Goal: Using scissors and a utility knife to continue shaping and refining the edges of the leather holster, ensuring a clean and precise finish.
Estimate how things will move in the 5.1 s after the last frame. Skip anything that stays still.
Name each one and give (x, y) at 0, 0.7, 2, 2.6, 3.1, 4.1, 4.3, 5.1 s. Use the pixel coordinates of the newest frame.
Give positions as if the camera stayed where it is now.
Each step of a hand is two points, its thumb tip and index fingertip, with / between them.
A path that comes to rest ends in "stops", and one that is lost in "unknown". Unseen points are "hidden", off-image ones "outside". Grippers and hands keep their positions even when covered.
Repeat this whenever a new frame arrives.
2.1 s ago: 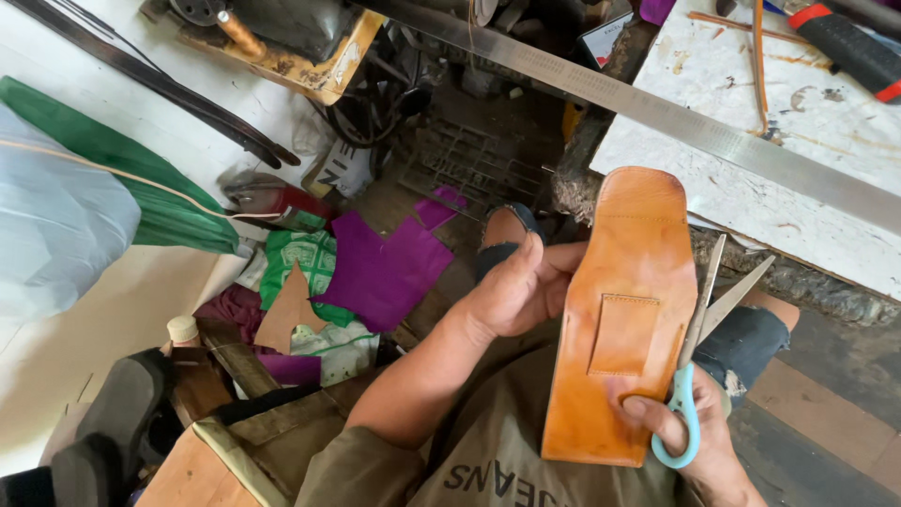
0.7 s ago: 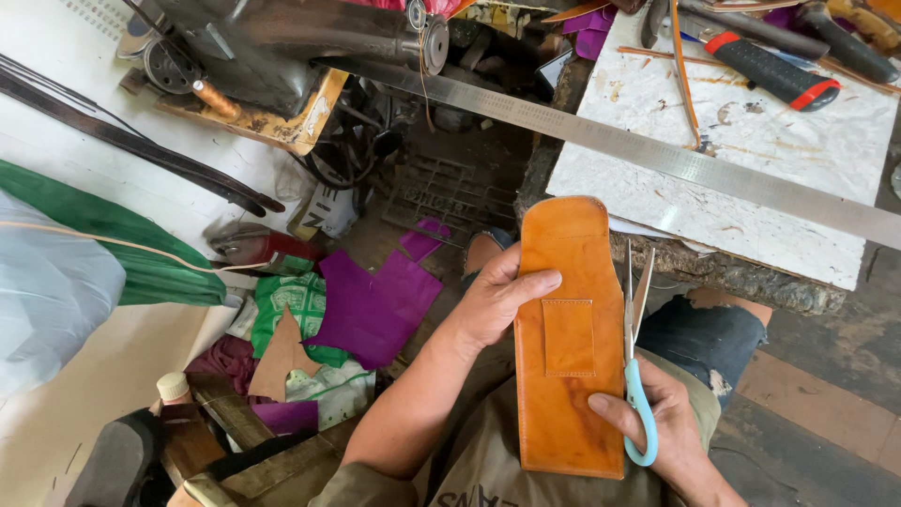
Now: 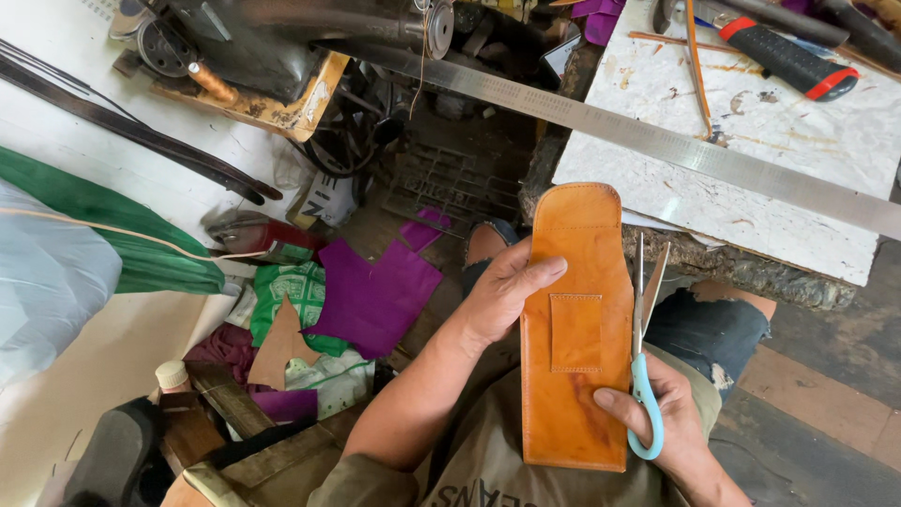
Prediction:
tan leather holster: (576, 327) (554, 340) (580, 333) (584, 321) (596, 329) (601, 330) stops
light blue handled scissors: (641, 352) (634, 362) (737, 117) (680, 93) stops
red and black utility knife: (781, 56) (781, 56) (781, 56) (764, 44) (869, 239) (700, 329) (701, 343) (681, 334)
left hand: (559, 264)/(576, 251) (540, 276)/(552, 251) (577, 282)/(592, 267) (588, 275)/(600, 267) (596, 272)/(608, 264) (607, 283)/(615, 276) stops
right hand: (596, 390)/(591, 361) (606, 413)/(587, 367) (710, 170)/(791, 111) (752, 84)/(802, 38) (835, 229)/(860, 213) (701, 351)/(678, 344) (692, 360)/(692, 343) (673, 357)/(677, 336)

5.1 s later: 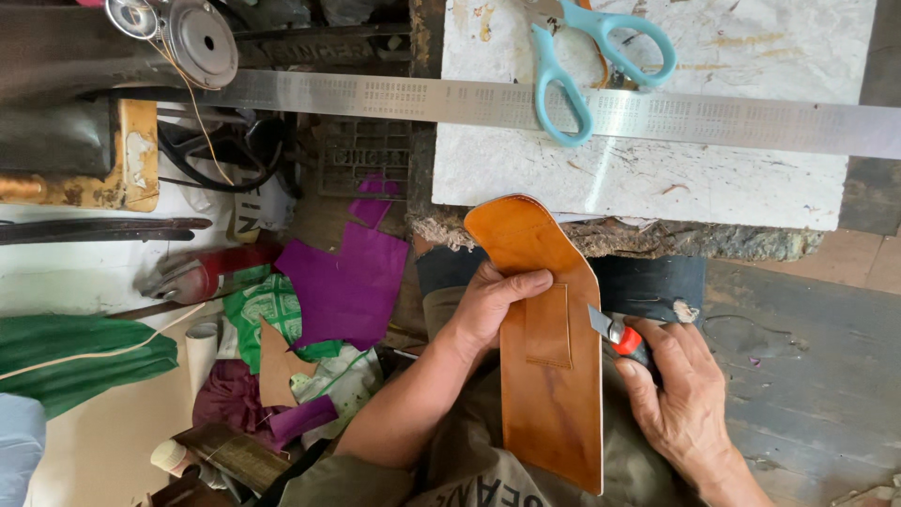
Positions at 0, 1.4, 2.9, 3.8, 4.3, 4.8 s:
red and black utility knife: (628, 342) (620, 322) (619, 313) (618, 305) (619, 311) (617, 303)
right hand: (627, 363)/(630, 324) (613, 346)/(624, 306) (614, 337)/(618, 297) (616, 331)/(616, 290) (620, 337)/(621, 298) (615, 329)/(614, 289)

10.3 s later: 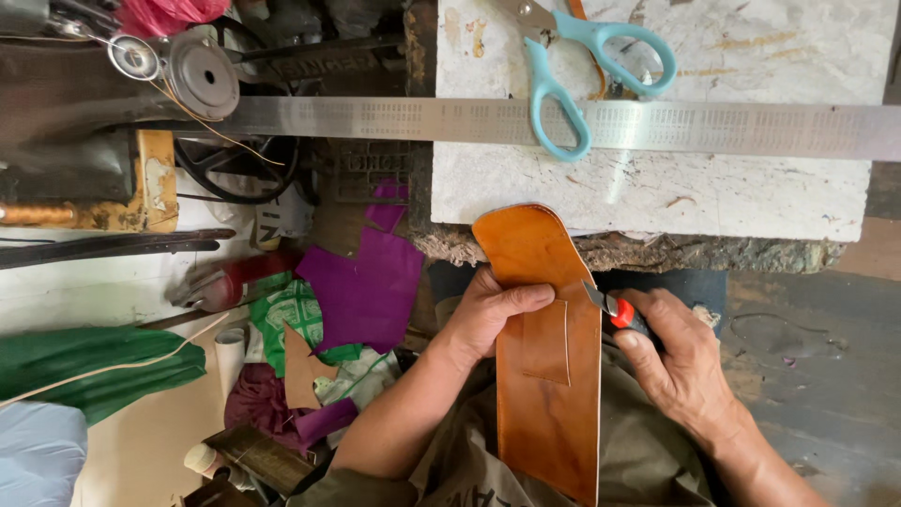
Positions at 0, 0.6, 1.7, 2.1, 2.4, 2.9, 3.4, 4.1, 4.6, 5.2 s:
red and black utility knife: (622, 314) (626, 299) (635, 331) (628, 327) (623, 324) (619, 324) (615, 321) (622, 324) (618, 305) (681, 329)
right hand: (624, 336)/(618, 300) (627, 317)/(613, 287) (637, 352)/(633, 313) (632, 348)/(624, 313) (627, 346)/(620, 312) (621, 346)/(618, 313) (618, 343)/(611, 313) (626, 345)/(620, 314) (621, 324)/(616, 301) (625, 345)/(631, 318)

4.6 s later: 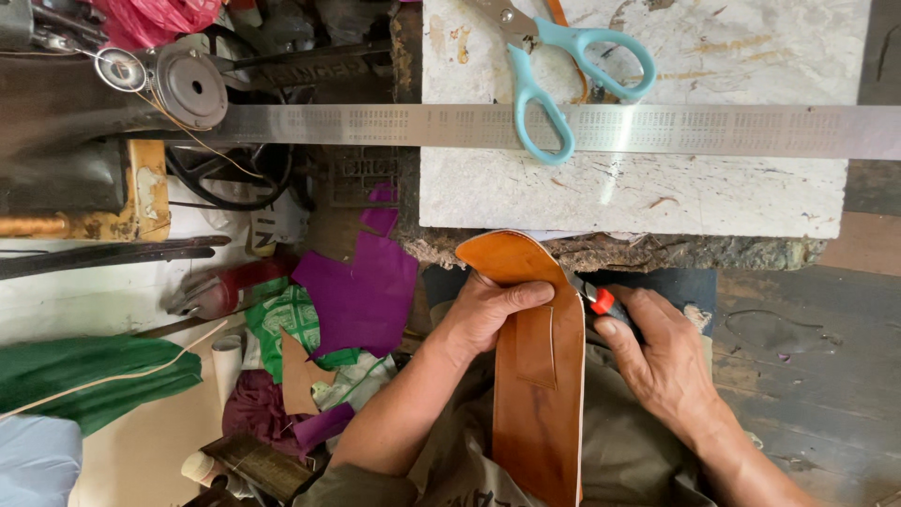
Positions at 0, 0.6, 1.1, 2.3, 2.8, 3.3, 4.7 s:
tan leather holster: (539, 359) (538, 360) (536, 390) (528, 408) (530, 389) (536, 360) (535, 358)
red and black utility knife: (605, 304) (667, 328) (671, 311) (689, 317) (659, 309) (626, 330) (620, 301)
left hand: (546, 292)/(545, 271) (545, 295)/(546, 271) (553, 333)/(556, 319) (542, 348)/(535, 359) (541, 327)/(540, 319) (543, 296)/(547, 272) (551, 301)/(544, 268)
right hand: (608, 323)/(604, 301) (612, 345)/(618, 317) (609, 318)/(606, 321) (613, 346)/(625, 328) (612, 327)/(618, 307) (627, 349)/(625, 315) (622, 323)/(610, 292)

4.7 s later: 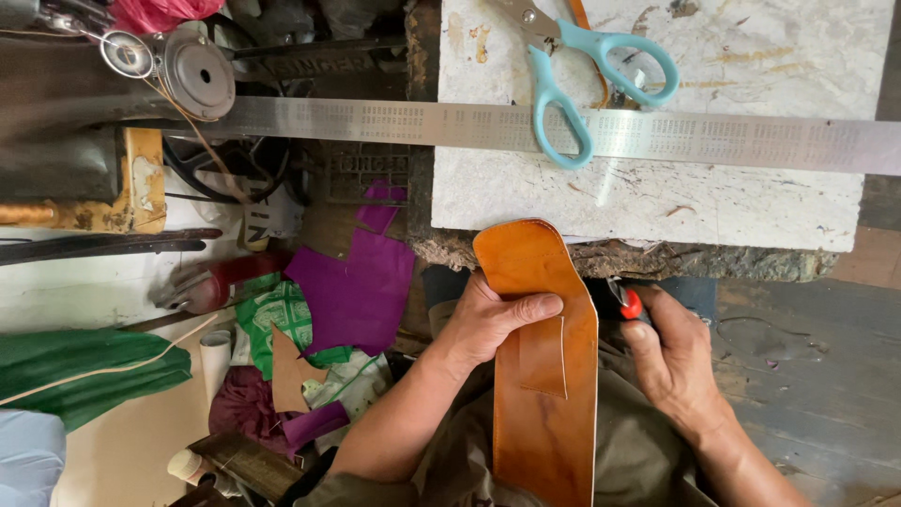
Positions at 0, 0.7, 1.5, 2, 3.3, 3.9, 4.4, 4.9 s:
tan leather holster: (545, 363) (546, 363) (544, 369) (533, 382) (547, 372) stops
red and black utility knife: (631, 307) (616, 321) (614, 297) (645, 326) (632, 350) (618, 343) (622, 347) (618, 336)
left hand: (561, 306)/(555, 272) (554, 302)/(557, 274) (564, 310)/(557, 282) (548, 326)/(541, 316) (553, 302)/(561, 297) (556, 302)/(566, 294) (557, 298)/(574, 300) (559, 300)/(576, 299)
right hand: (632, 329)/(619, 298) (618, 341)/(607, 315) (621, 315)/(598, 310) (644, 339)/(601, 322) (632, 371)/(630, 331) (616, 365)/(616, 323) (623, 367)/(622, 327) (618, 358)/(617, 320)

